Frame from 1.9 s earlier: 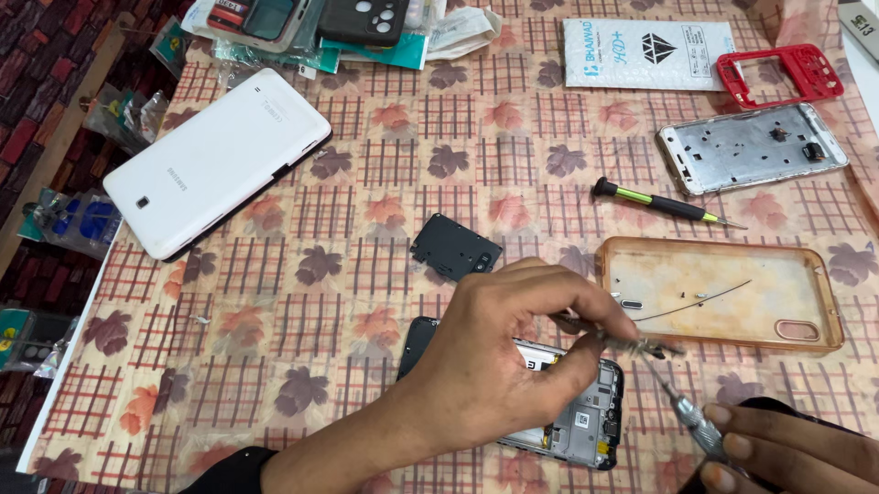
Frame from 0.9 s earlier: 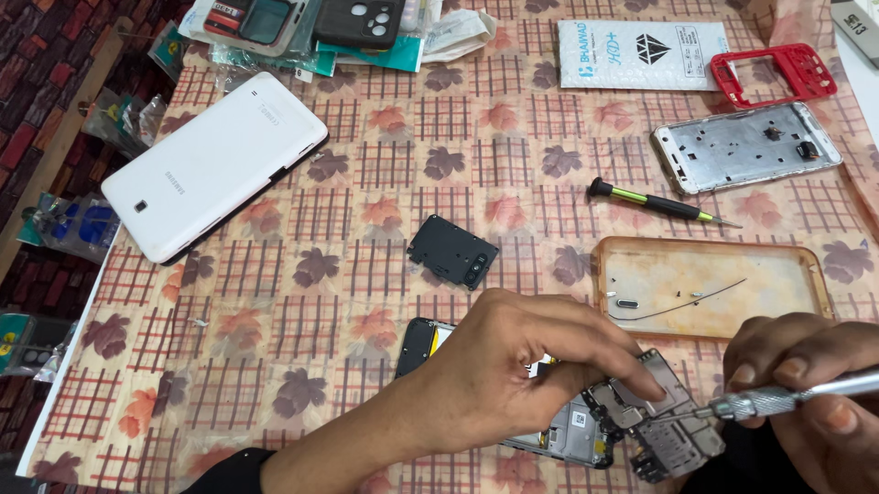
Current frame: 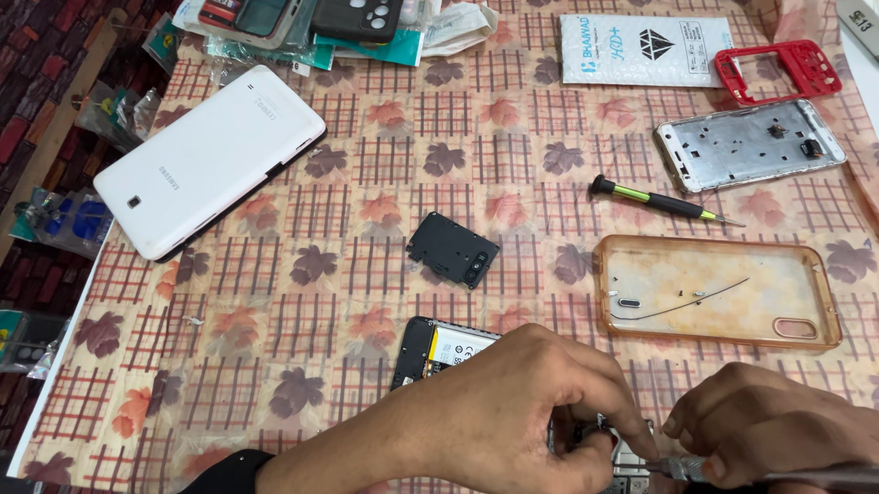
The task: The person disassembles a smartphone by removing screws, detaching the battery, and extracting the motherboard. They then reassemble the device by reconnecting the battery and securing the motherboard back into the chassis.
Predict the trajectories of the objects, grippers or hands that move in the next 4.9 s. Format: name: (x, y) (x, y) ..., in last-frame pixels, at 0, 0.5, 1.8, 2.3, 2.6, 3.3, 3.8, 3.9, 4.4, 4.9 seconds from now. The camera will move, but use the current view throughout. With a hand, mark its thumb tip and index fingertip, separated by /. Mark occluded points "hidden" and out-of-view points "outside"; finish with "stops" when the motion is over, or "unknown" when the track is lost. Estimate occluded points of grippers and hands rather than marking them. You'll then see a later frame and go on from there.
silver precision screwdriver: (735, 475) (681, 477) hidden hidden hidden hidden hidden hidden hidden hidden
left hand: (592, 461)/(628, 457) (592, 459)/(626, 459) (592, 459)/(624, 464) (594, 459)/(620, 450) (591, 455)/(616, 446) (591, 452)/(612, 446) (592, 455)/(608, 445) (592, 455)/(609, 446) (591, 456)/(615, 444) (597, 460)/(618, 451)
right hand: (783, 471)/(722, 457) (696, 490)/(712, 470) outside/(698, 477) outside/(689, 493) outside outside outside outside outside outside

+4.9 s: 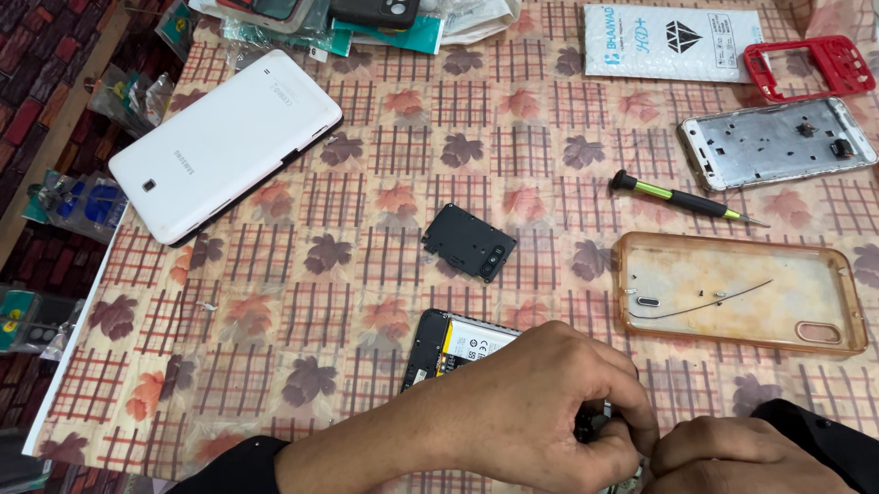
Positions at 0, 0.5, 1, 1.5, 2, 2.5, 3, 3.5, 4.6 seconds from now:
silver precision screwdriver: hidden hidden hidden hidden hidden hidden hidden (755, 478) (772, 326)
phone motherboard: (629, 472) (628, 474) (631, 473) (629, 471) (623, 474) (617, 473) (620, 476) (574, 378) (531, 205)
left hand: (611, 457)/(631, 449) (605, 456)/(624, 447) (611, 455)/(634, 447) (611, 453)/(625, 449) (611, 456)/(626, 452) (607, 456)/(624, 448) (608, 453)/(619, 448) (580, 380)/(596, 390) (497, 200)/(506, 180)
right hand: outside outside outside/(669, 490) outside/(684, 486) (660, 491)/outside outside outside (810, 453)/(761, 451) (812, 309)/(750, 327)

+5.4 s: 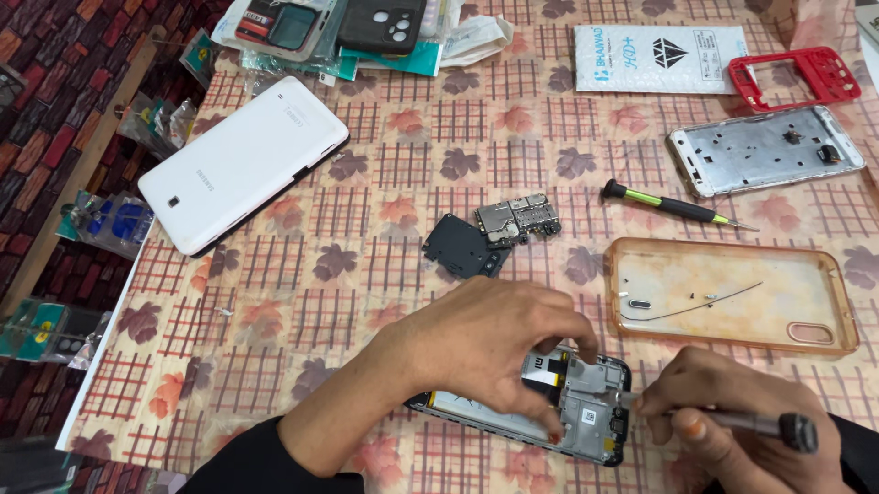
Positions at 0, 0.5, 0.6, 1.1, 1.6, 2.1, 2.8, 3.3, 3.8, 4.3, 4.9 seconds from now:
silver precision screwdriver: (721, 417) (695, 370) (698, 360) (691, 349) (698, 337) (755, 341) (746, 335) (737, 387) (700, 382) (699, 393) (668, 396)
white phone battery with yellow edges: (522, 384) (522, 384) (522, 384) (527, 380) (524, 378) (521, 376) (421, 269) (432, 259) (394, 254) stops
black smartphone chassis: (529, 394) (529, 394) (529, 394) (529, 394) (529, 394) (529, 394) (529, 394) (529, 394) (520, 404) (631, 441) (637, 448)
left hand: (550, 448)/(573, 356) (511, 457)/(557, 338) (511, 455)/(552, 339) (501, 461)/(537, 329) (503, 457)/(535, 339) (534, 376)/(545, 367) (432, 184)/(407, 206) (441, 190)/(416, 183) (470, 362)/(461, 314) (535, 468)/(592, 352) (548, 459)/(587, 349)
right hand: (680, 406)/(658, 400) (687, 365)/(658, 358) (687, 354)/(655, 357) (689, 341)/(647, 353) (729, 321)/(673, 337) (801, 326)/(723, 343) (788, 312)/(718, 335) (790, 325)/(723, 389) (710, 363)/(675, 380) (667, 407)/(658, 386) (646, 400)/(668, 345)

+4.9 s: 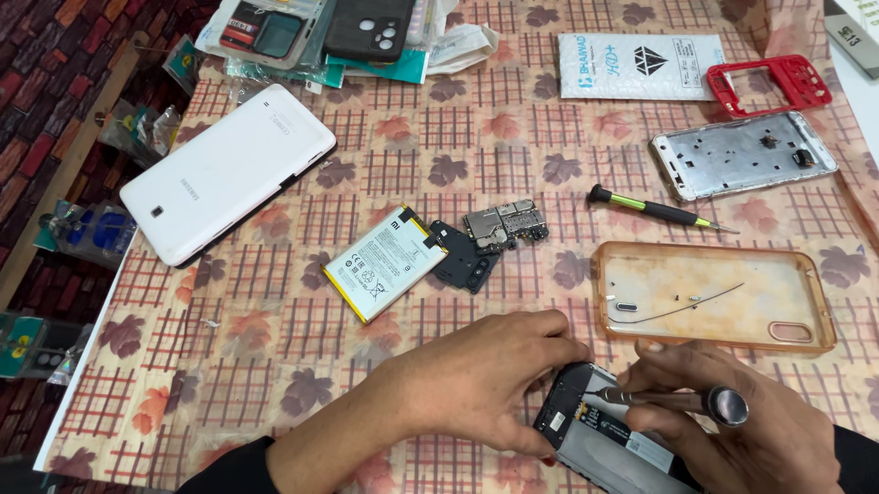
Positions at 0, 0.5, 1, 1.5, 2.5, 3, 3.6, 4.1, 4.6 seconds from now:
silver precision screwdriver: (659, 399) (638, 403) (640, 371) (640, 391) (635, 371) (648, 370) (648, 382) stops
left hand: (541, 465)/(579, 354) (539, 457)/(580, 365) (538, 457)/(578, 365) (538, 452)/(581, 364) (543, 461)/(569, 366) (543, 463)/(570, 364) (544, 464)/(571, 366) (531, 455)/(573, 358) (526, 446)/(569, 356)
right hand: (638, 404)/(658, 349) (633, 408)/(694, 369) (658, 397)/(702, 351) (645, 417)/(696, 381) (630, 397)/(682, 342) (618, 399)/(709, 339) (628, 404)/(718, 357) (637, 412)/(710, 368) (630, 413)/(708, 364)

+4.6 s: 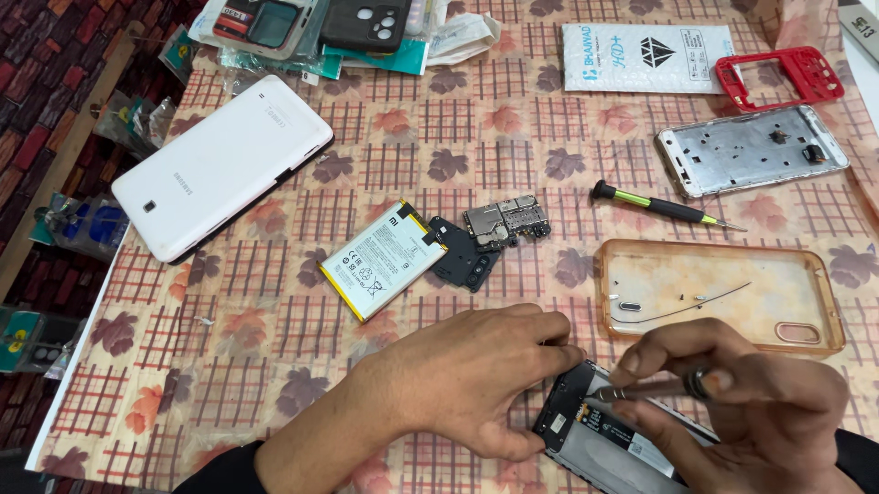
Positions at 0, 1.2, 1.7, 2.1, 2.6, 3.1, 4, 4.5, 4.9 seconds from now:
silver precision screwdriver: (646, 390) (651, 468) (639, 443) (631, 452) (631, 451) (631, 461) (636, 450) (628, 438) (625, 431)
left hand: (525, 450)/(570, 358) (527, 461)/(569, 364) (518, 462)/(564, 365) (519, 465)/(553, 376) (528, 460)/(565, 369) (525, 466)/(556, 373) (532, 469)/(547, 381) stops
right hand: (632, 417)/(713, 369) (704, 466)/(620, 466) (623, 461)/(653, 433) (689, 468)/(682, 446) (605, 461)/(678, 433) (651, 490)/(686, 461) (689, 430)/(624, 434) outside/(679, 423) (616, 472)/(689, 394)

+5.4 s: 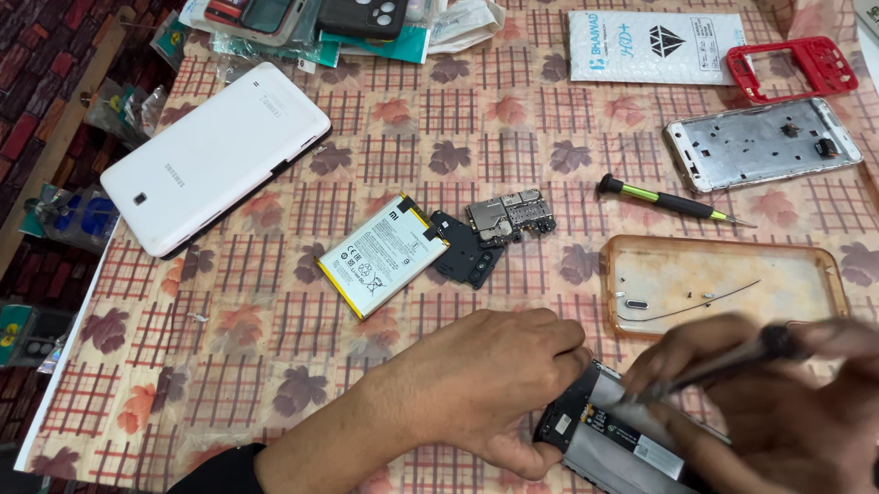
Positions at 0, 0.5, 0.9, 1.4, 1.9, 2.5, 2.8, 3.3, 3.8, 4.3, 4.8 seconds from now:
silver precision screwdriver: (698, 375) (695, 333) (688, 353) (688, 357) (664, 362) (658, 365) (660, 379) (708, 356) (700, 307) (728, 300) (684, 359)
left hand: (540, 459)/(550, 376) (543, 459)/(551, 373) (548, 459)/(555, 372) (546, 458)/(554, 373) (570, 447)/(546, 381) (578, 373)/(580, 349) (579, 370)/(581, 352) (595, 373)/(610, 349) (597, 362)/(587, 349) (607, 319)/(621, 299) (585, 366)/(587, 335)
right hand: (665, 422)/(780, 344) (661, 362)/(769, 295) (659, 368)/(759, 318) (656, 371)/(756, 322) (651, 384)/(730, 354) (652, 396)/(730, 354) (652, 401)/(714, 379) (679, 376)/(769, 329) (681, 337)/(769, 276) (707, 321)/(821, 269) (668, 391)/(763, 314)

